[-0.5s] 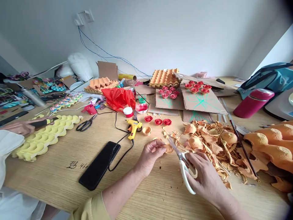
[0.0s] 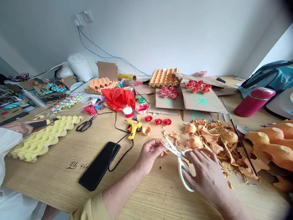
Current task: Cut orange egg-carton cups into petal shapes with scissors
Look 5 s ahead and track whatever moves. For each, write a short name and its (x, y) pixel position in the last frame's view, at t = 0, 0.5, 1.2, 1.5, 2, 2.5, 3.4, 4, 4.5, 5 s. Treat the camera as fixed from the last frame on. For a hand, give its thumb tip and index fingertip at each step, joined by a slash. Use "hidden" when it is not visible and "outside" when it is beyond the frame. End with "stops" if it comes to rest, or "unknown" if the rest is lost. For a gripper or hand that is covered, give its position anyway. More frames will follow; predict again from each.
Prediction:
white-handled scissors: (180, 158) (180, 158) (179, 159) (178, 160) (179, 162) (178, 163) (178, 165) (178, 164) (188, 155) (184, 158)
orange egg-carton cup: (166, 149) (166, 149) (165, 150) (165, 151) (165, 152) (165, 153) (162, 151) (162, 151) (171, 159) (173, 171)
left hand: (167, 147)/(164, 147) (168, 149)/(166, 149) (171, 152)/(169, 152) (170, 152)/(170, 152) (169, 153)/(169, 153) (170, 154)/(170, 153) (169, 155)/(168, 156) (169, 155)/(166, 155) (173, 162)/(170, 153) (177, 169)/(173, 161)
right hand: (182, 165)/(185, 161) (182, 165)/(184, 161) (181, 167)/(184, 162) (180, 168)/(183, 162) (178, 172)/(183, 166) (181, 175)/(184, 171) (177, 176)/(182, 171) (179, 173)/(183, 174) (182, 164)/(185, 165) (177, 170)/(178, 167)

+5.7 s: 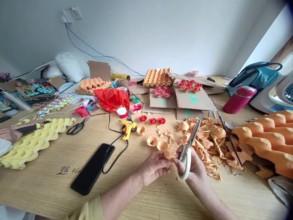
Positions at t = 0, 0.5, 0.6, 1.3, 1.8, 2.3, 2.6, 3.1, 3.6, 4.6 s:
white-handled scissors: (189, 149) (173, 157) (172, 157) (171, 159) (170, 158) (170, 159) (169, 160) (169, 160) (170, 159) (169, 164)
orange egg-carton cup: (170, 155) (158, 143) (158, 143) (158, 145) (158, 147) (157, 149) (157, 150) (155, 148) stops
left hand: (172, 163)/(173, 158) (158, 148)/(157, 149) (158, 147)/(157, 149) (161, 151)/(161, 150) (166, 156)/(163, 153) (156, 145)/(158, 147) (156, 145)/(155, 148) (156, 143)/(156, 147) (158, 144)/(158, 149) (157, 145)/(157, 150)
right hand: (175, 159)/(177, 153) (169, 164)/(176, 172) (168, 166)/(176, 172) (170, 168)/(174, 168) (170, 169)/(175, 167) (169, 170)/(174, 168) (169, 170)/(175, 168) (170, 169)/(173, 164) (171, 169)/(174, 161) (172, 176)/(177, 175)

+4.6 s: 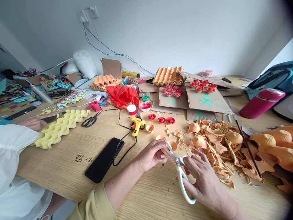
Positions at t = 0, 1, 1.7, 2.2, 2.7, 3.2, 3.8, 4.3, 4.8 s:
white-handled scissors: (179, 164) (187, 155) (194, 152) (189, 164) (192, 158) (183, 158) (182, 156) (181, 157) (181, 159)
orange egg-carton cup: (165, 147) (168, 147) (174, 155) (169, 149) (172, 150) (170, 146) (170, 145) (169, 147) (170, 149)
left hand: (168, 143)/(167, 149) (166, 140)/(166, 146) (177, 155)/(171, 154) (169, 147)/(172, 146) (173, 148)/(171, 149) (170, 143)/(168, 145) (173, 145)/(169, 147) (173, 148)/(171, 148) (173, 149)/(173, 149)
right hand: (180, 176)/(186, 176) (184, 163)/(189, 169) (187, 162)/(187, 165) (196, 163)/(187, 182) (188, 163)/(187, 172) (182, 165)/(189, 169) (184, 163)/(185, 161) (181, 165)/(185, 161) (180, 169)/(186, 167)

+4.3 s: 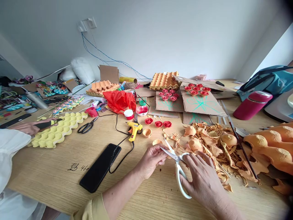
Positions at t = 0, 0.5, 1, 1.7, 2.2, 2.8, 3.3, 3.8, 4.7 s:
white-handled scissors: (178, 161) (178, 163) (178, 166) (178, 166) (181, 163) (187, 160) (188, 159) (195, 154) (193, 157)
orange egg-carton cup: (165, 152) (166, 153) (166, 154) (165, 152) (166, 155) (175, 171) (175, 172) (176, 164) (173, 155)
left hand: (169, 152)/(168, 152) (169, 154)/(169, 153) (169, 154)/(170, 154) (169, 153)/(169, 156) (170, 155)/(167, 153) (181, 180)/(173, 166) (180, 170)/(175, 164) (182, 178)/(179, 158) (176, 165)/(176, 161)
right hand: (179, 170)/(181, 165) (177, 174)/(183, 171) (176, 174)/(185, 177) (177, 174)/(185, 176) (179, 170)/(188, 176) (179, 171)/(180, 168) (178, 172)/(180, 168) (182, 165)/(183, 161) (179, 167)/(182, 166)

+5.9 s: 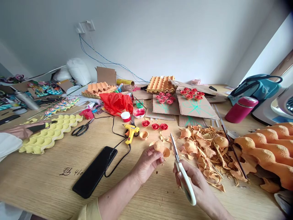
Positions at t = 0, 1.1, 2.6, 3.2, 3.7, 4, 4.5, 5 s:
white-handled scissors: (179, 164) (175, 164) (176, 169) (176, 169) (189, 156) (190, 157) (182, 157) (181, 165)
orange egg-carton cup: (159, 147) (161, 150) (162, 152) (161, 150) (167, 156) (172, 163) (167, 160) (163, 155)
left hand: (163, 152)/(160, 154) (165, 157)/(163, 159) (167, 162)/(166, 159) (164, 158)/(164, 155) (173, 165)/(172, 158) (172, 166)/(173, 164) (164, 158)/(164, 157) (161, 154)/(160, 155)
right hand: (176, 172)/(176, 179) (175, 174)/(177, 173) (172, 180)/(179, 181) (172, 178)/(182, 184) (176, 168)/(178, 163) (174, 169)/(178, 164) (179, 167)/(176, 169) (185, 167)/(178, 182)

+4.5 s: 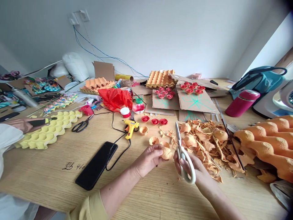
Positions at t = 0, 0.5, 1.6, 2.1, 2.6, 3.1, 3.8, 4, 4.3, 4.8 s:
white-handled scissors: (181, 150) (180, 159) (175, 156) (175, 156) (174, 157) (174, 160) (174, 161) (174, 162) (174, 161) (180, 155)
orange egg-carton cup: (166, 153) (162, 149) (163, 147) (162, 148) (161, 149) (163, 150) (161, 149) (160, 148) (160, 147) (164, 153)
left hand: (164, 152)/(164, 151) (160, 148)/(159, 150) (162, 144)/(159, 146) (164, 147)/(163, 149) (165, 150)/(165, 151) (165, 151)/(166, 152) (167, 152)/(166, 153) (166, 151)/(165, 154) (165, 152)/(164, 154) (164, 151)/(164, 149)
right hand: (178, 160)/(175, 162) (184, 160)/(177, 174) (176, 163)/(179, 162) (175, 164)/(178, 160) (174, 167)/(178, 162) (175, 171)/(180, 169) (173, 171)/(180, 170) (173, 171)/(181, 172) (174, 170)/(181, 174) (177, 161)/(183, 168)

